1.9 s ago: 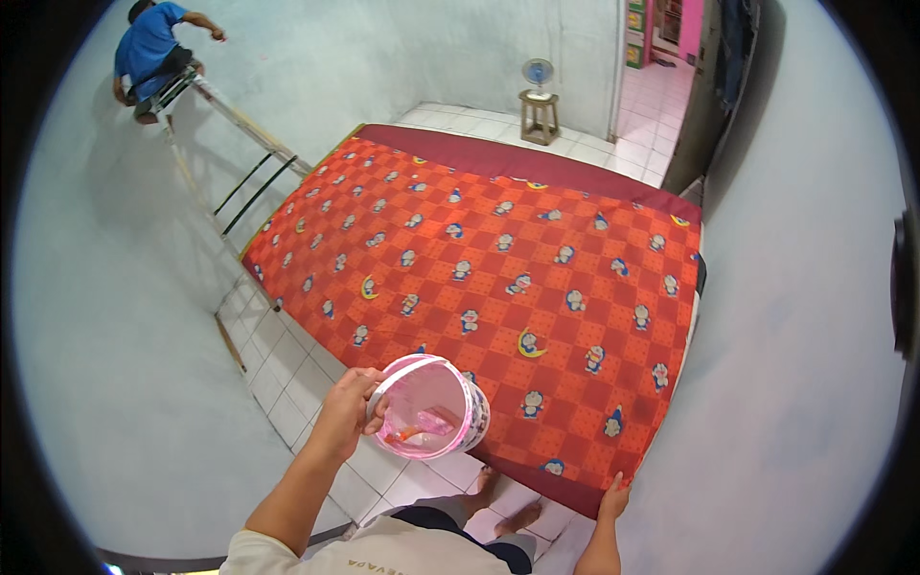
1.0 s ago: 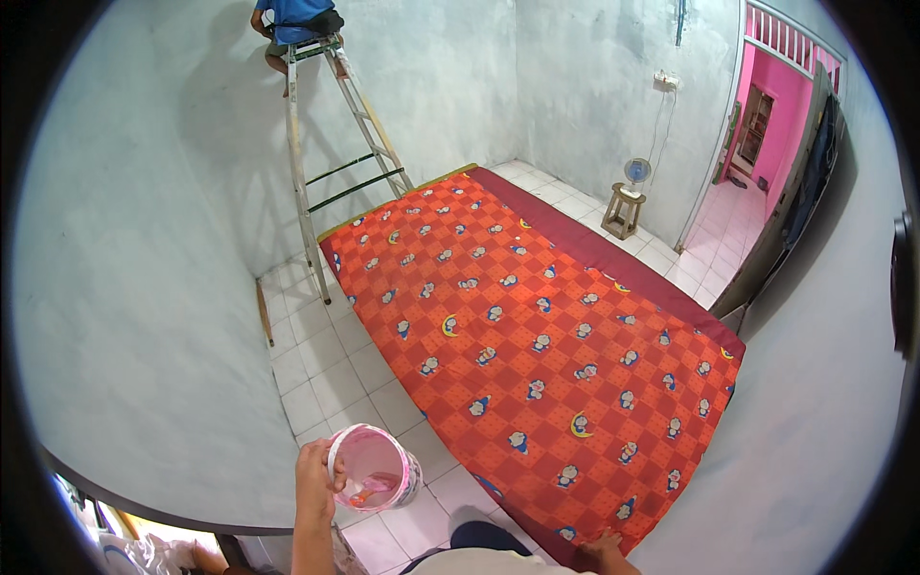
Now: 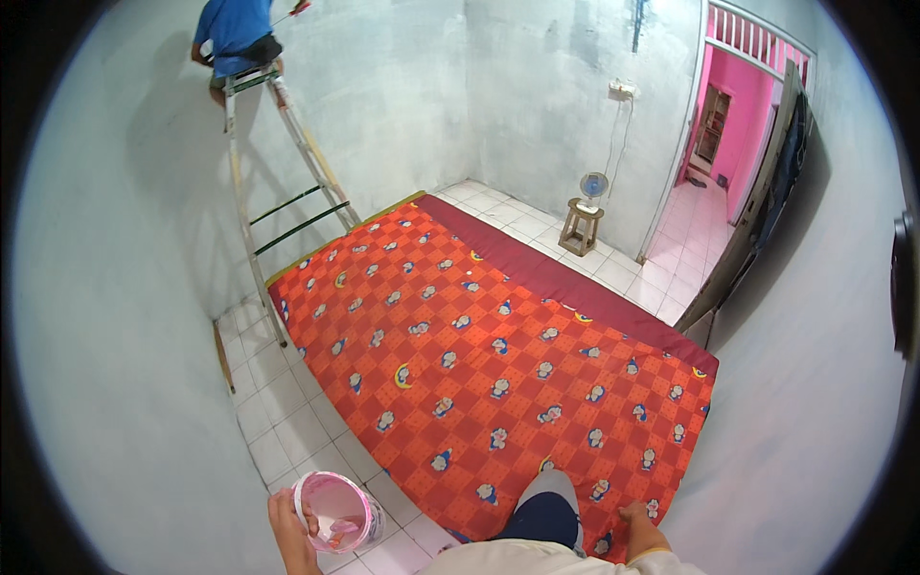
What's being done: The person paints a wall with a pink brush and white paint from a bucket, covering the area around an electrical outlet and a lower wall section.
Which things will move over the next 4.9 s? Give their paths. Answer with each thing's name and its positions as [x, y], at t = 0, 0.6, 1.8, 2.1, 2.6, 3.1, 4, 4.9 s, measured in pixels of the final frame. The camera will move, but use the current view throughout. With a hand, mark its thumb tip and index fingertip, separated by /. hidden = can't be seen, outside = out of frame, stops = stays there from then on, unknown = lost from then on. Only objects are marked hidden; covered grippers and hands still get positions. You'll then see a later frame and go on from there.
pink and white paint bucket: [339, 513] [490, 340] [541, 225] [530, 220] [514, 234] [510, 240] stops
left hand: [283, 491]/[292, 495] [446, 294]/[451, 306] [538, 178]/[537, 191] [529, 194]/[526, 203] [514, 211]/[507, 217] [511, 221]/[499, 226] [453, 277]/[438, 275] [461, 225]/[455, 237]
right hand: [612, 513]/[629, 504] [601, 493]/[628, 482] [619, 479]/[615, 487] [619, 407]/[630, 412] [576, 357]/[587, 359] [573, 320]/[583, 320] [540, 286]/[554, 279] [527, 289]/[544, 284]

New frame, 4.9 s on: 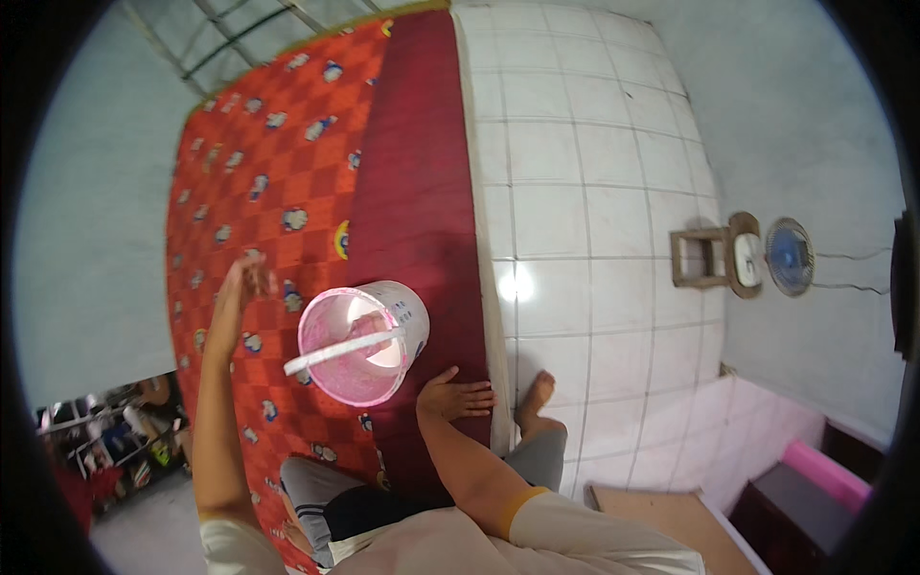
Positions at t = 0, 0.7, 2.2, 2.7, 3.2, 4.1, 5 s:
pink and white paint bucket: [362, 342] [368, 343] [803, 292] [814, 246] [710, 161] [711, 99] [700, 80]
left hand: [251, 278]/[267, 271] [328, 360]/[309, 336] [853, 257]/[832, 234] [857, 209]/[836, 188] [736, 92]/[719, 97] [722, 54]/[715, 64] [715, 31]/[702, 45]
right hand: [451, 366]/[488, 380] [652, 391]/[651, 400] [748, 412]/[746, 409] unknown

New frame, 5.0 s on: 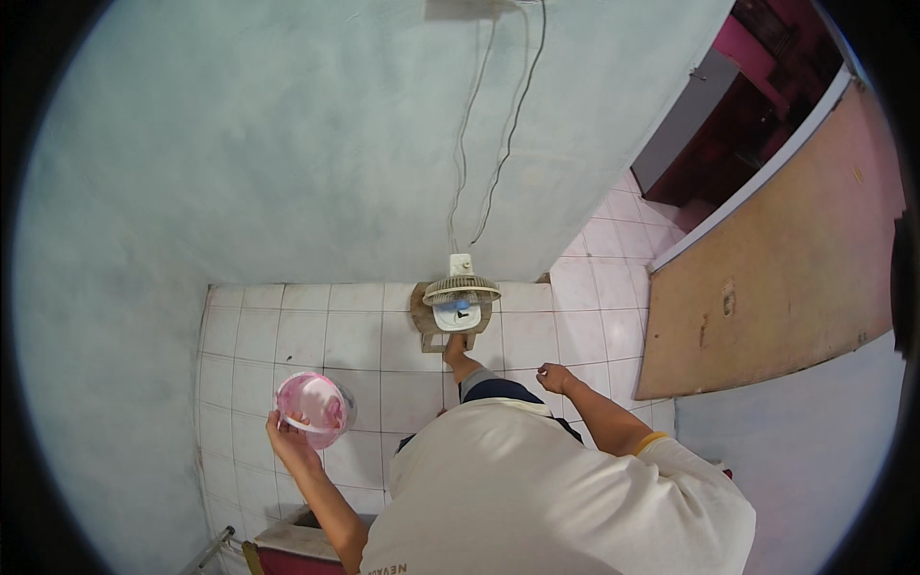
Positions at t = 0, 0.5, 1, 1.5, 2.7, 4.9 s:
pink and white paint bucket: [315, 410] [315, 405] [304, 394] [294, 372] [287, 257] [273, 210]
left hand: [269, 414]/[280, 408] [270, 393]/[282, 390] [272, 389]/[282, 386] [237, 349]/[265, 345] [247, 220]/[273, 235] [256, 156]/[284, 178]
right hand: [537, 376]/[541, 373] [529, 381]/[533, 378] [518, 373]/[522, 371] [411, 339]/[410, 333] [289, 285]/[287, 281] [286, 226]/[291, 214]

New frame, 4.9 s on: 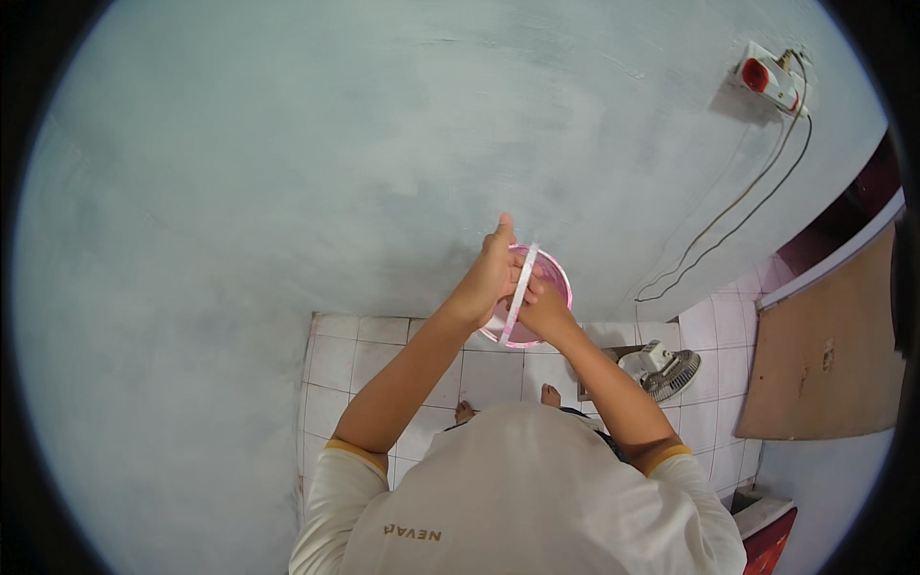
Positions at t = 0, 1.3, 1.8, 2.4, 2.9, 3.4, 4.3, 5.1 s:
pink and white paint bucket: [526, 295] [514, 275] [519, 271] [547, 280] [551, 276] [539, 277] [501, 297] [506, 306]
pink paintbrush: hidden [538, 283] [549, 280] [577, 289] [593, 284] [681, 209] [751, 86] [713, 133]
left hand: [508, 217]/[522, 243] [471, 201]/[496, 227] [470, 203]/[494, 225] [494, 208]/[516, 229] [500, 200]/[523, 225] [484, 210]/[508, 234] [458, 252]/[474, 271] [462, 255]/[475, 277]
right hand: [512, 301]/[513, 284] [566, 282]/[565, 285] [572, 294]/[560, 290] [603, 311]/[587, 300] [626, 316]/[610, 304] [693, 261]/[684, 251] [758, 112]/[750, 117] [703, 184]/[704, 177]

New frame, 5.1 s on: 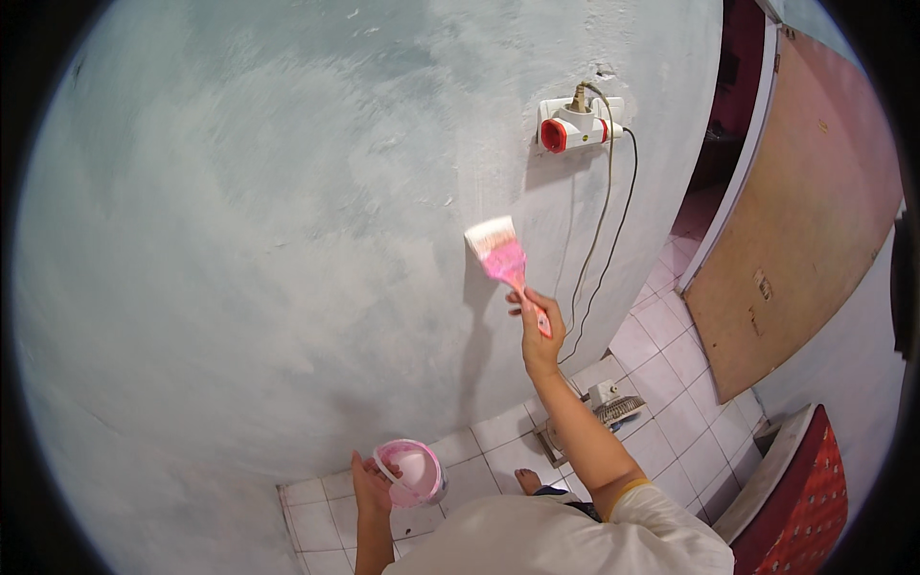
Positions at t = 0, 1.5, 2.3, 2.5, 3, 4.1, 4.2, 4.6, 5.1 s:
pink paintbrush: [506, 264] [504, 325] [544, 196] [536, 225] [564, 197] [581, 218] [587, 205] [586, 202] [590, 184]
left hand: [352, 451]/[374, 459] [364, 456]/[380, 460] [365, 458]/[380, 463] [365, 459]/[379, 464] [367, 455]/[382, 461] [373, 450]/[387, 458] [375, 449]/[388, 457] stops
right hand: [528, 302]/[528, 290] [519, 350]/[518, 344] [570, 240]/[566, 227] [561, 263]/[558, 252] [590, 239]/[585, 227] [589, 267]/[596, 243] [590, 256]/[596, 232] [598, 252]/[598, 232] [601, 237]/[603, 215]

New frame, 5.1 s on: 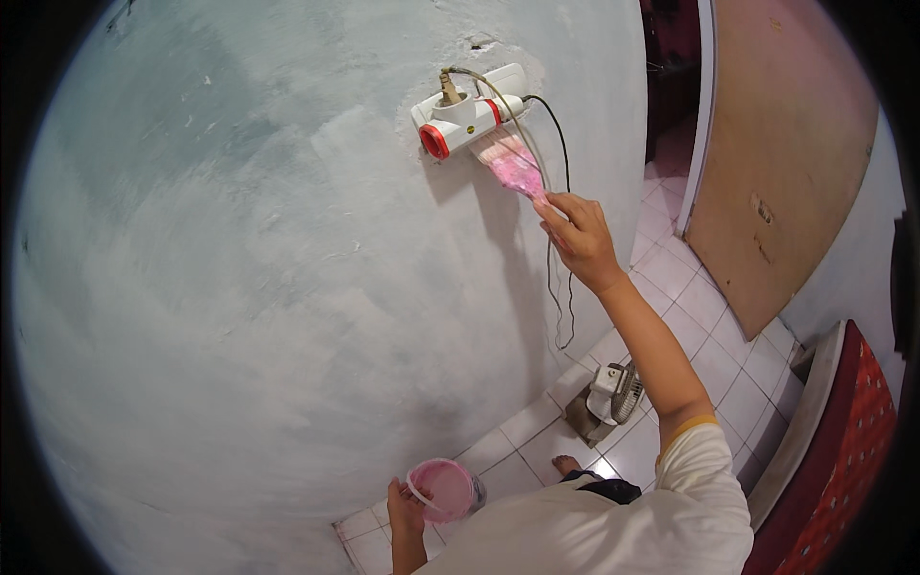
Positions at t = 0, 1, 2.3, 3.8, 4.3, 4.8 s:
pink and white paint bucket: [444, 490] [454, 487] [464, 482] [457, 490] stops
pink paintbrush: [519, 174] [543, 159] [566, 262] [533, 231] [537, 298] [497, 200]
left hand: [393, 479]/[408, 483] [402, 478]/[416, 483] [411, 473]/[426, 478] [408, 480]/[422, 483] stops
right hand: [550, 228]/[540, 206] [569, 212]/[562, 189] [586, 271]/[581, 264] [571, 256]/[560, 250] [558, 292]/[554, 296] [547, 225]/[537, 219]

